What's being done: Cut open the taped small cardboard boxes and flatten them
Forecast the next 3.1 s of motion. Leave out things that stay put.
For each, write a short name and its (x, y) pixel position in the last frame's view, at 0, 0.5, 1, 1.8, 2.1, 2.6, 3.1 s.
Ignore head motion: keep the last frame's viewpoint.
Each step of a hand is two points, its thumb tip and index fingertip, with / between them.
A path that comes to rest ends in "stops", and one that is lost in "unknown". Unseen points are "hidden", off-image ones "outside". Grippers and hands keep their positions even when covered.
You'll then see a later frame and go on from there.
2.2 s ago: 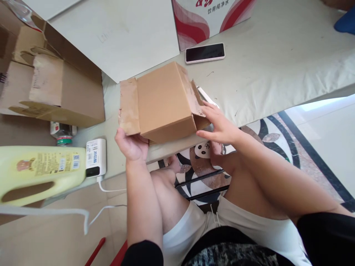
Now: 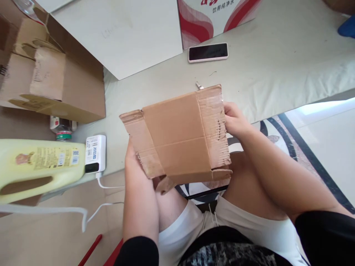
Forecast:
small brown cardboard box: (177, 139) (181, 129) (147, 103) outside outside outside hidden
right hand: (203, 116)/(205, 115) (206, 104)/(208, 108) (212, 102)/(208, 108) unknown

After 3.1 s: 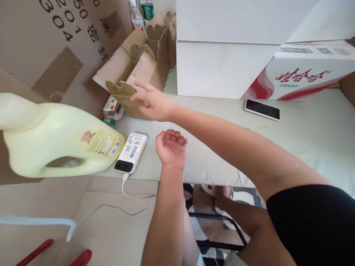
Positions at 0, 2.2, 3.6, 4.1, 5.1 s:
small brown cardboard box: (132, 78) (225, 155) (202, 131) (233, 129) (208, 156)
left hand: (164, 131)/(171, 135) (219, 142)/(214, 140) (188, 131)/(189, 126) (225, 140)/(226, 149) (218, 140)/(212, 130)
right hand: (143, 109)/(132, 103) (285, 176)/(290, 157) (288, 178)/(259, 154) (297, 177)/(285, 150) (275, 161)/(262, 150)

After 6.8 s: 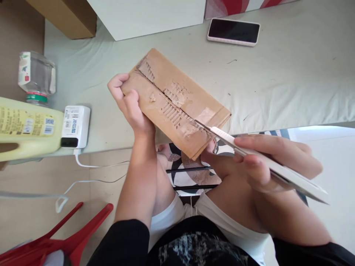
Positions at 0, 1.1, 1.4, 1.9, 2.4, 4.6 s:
small brown cardboard box: (175, 103) (176, 104) (177, 104) (178, 103) (178, 104) (178, 93)
white utility knife: (261, 163) (301, 107) (250, 106) (235, 95) (241, 94) (241, 94)
left hand: (132, 93)/(125, 82) (125, 84)/(125, 82) (125, 84)/(124, 81) (127, 85)/(126, 81) (126, 84)/(126, 81) (124, 88)/(135, 88)
right hand: (242, 156)/(227, 145) (354, 93)/(288, 101) (256, 96)/(245, 98) (218, 116)/(225, 95) (219, 165)/(210, 145) (205, 137)/(210, 110)

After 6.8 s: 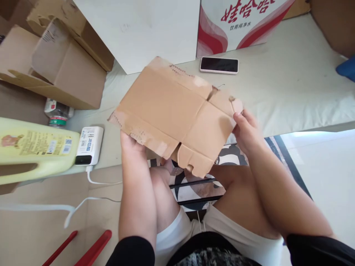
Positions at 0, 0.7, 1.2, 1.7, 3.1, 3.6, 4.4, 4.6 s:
small brown cardboard box: (175, 115) (178, 115) outside (297, 7) stops
small brown cardboard box: (58, 70) (58, 70) (58, 70) (58, 70) (47, 81) (157, 126) (186, 125) (187, 126)
left hand: (126, 108)/(139, 110) (109, 108)/(131, 104) (119, 106)/(137, 103) (122, 103)/(140, 100) (76, 137)/(82, 137) (80, 123)/(111, 109) (146, 107)/(147, 100) (148, 109)/(153, 105)
right hand: (230, 112)/(229, 115) (216, 120)/(222, 132) (333, 91)/(351, 93) (299, 42)/(299, 37) (72, 95)/(75, 97) (197, 128)/(199, 113) (228, 129)/(214, 126) (225, 129)/(213, 128)

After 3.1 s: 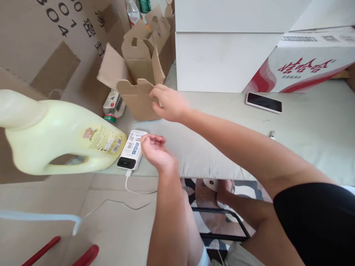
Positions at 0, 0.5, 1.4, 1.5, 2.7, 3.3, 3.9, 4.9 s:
small brown cardboard box: (136, 85) (240, 148) (268, 152) (267, 154) (269, 132) (255, 133) (262, 137) (265, 137)
left hand: (147, 138)/(152, 139) (171, 129)/(195, 123) (227, 128)/(226, 121) (224, 130)/(229, 127) (238, 151)/(227, 162) (219, 143)/(212, 135) (258, 169)/(249, 145) (257, 167)/(252, 158)
right hand: (157, 101)/(153, 102) (278, 160)/(294, 148) (315, 169)/(289, 161) (312, 169)/(287, 163) (304, 167)/(298, 145) (287, 175)/(284, 158) (272, 179)/(266, 163) (304, 165)/(297, 149)

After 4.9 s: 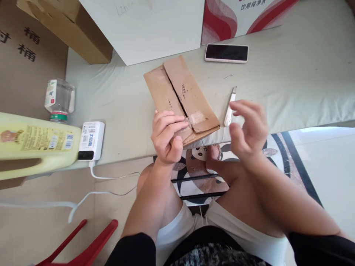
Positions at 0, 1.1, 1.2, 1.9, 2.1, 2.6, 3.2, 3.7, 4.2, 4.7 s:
small brown cardboard box: (181, 100) (181, 100) (181, 101) (182, 100) (182, 99) (181, 100) (182, 99) (180, 101) (165, 98) (153, 96)
white utility knife: (230, 106) (231, 133) (231, 137) (218, 164) (217, 164) (218, 161) (217, 156) (234, 159) (234, 119) (220, 109)
left hand: (179, 136)/(188, 127) (180, 139)/(182, 124) (180, 139)/(181, 124) (182, 137)/(187, 129) (182, 137)/(187, 130) (182, 135)/(186, 130) (182, 135)/(187, 130) (191, 145)/(185, 125) unknown

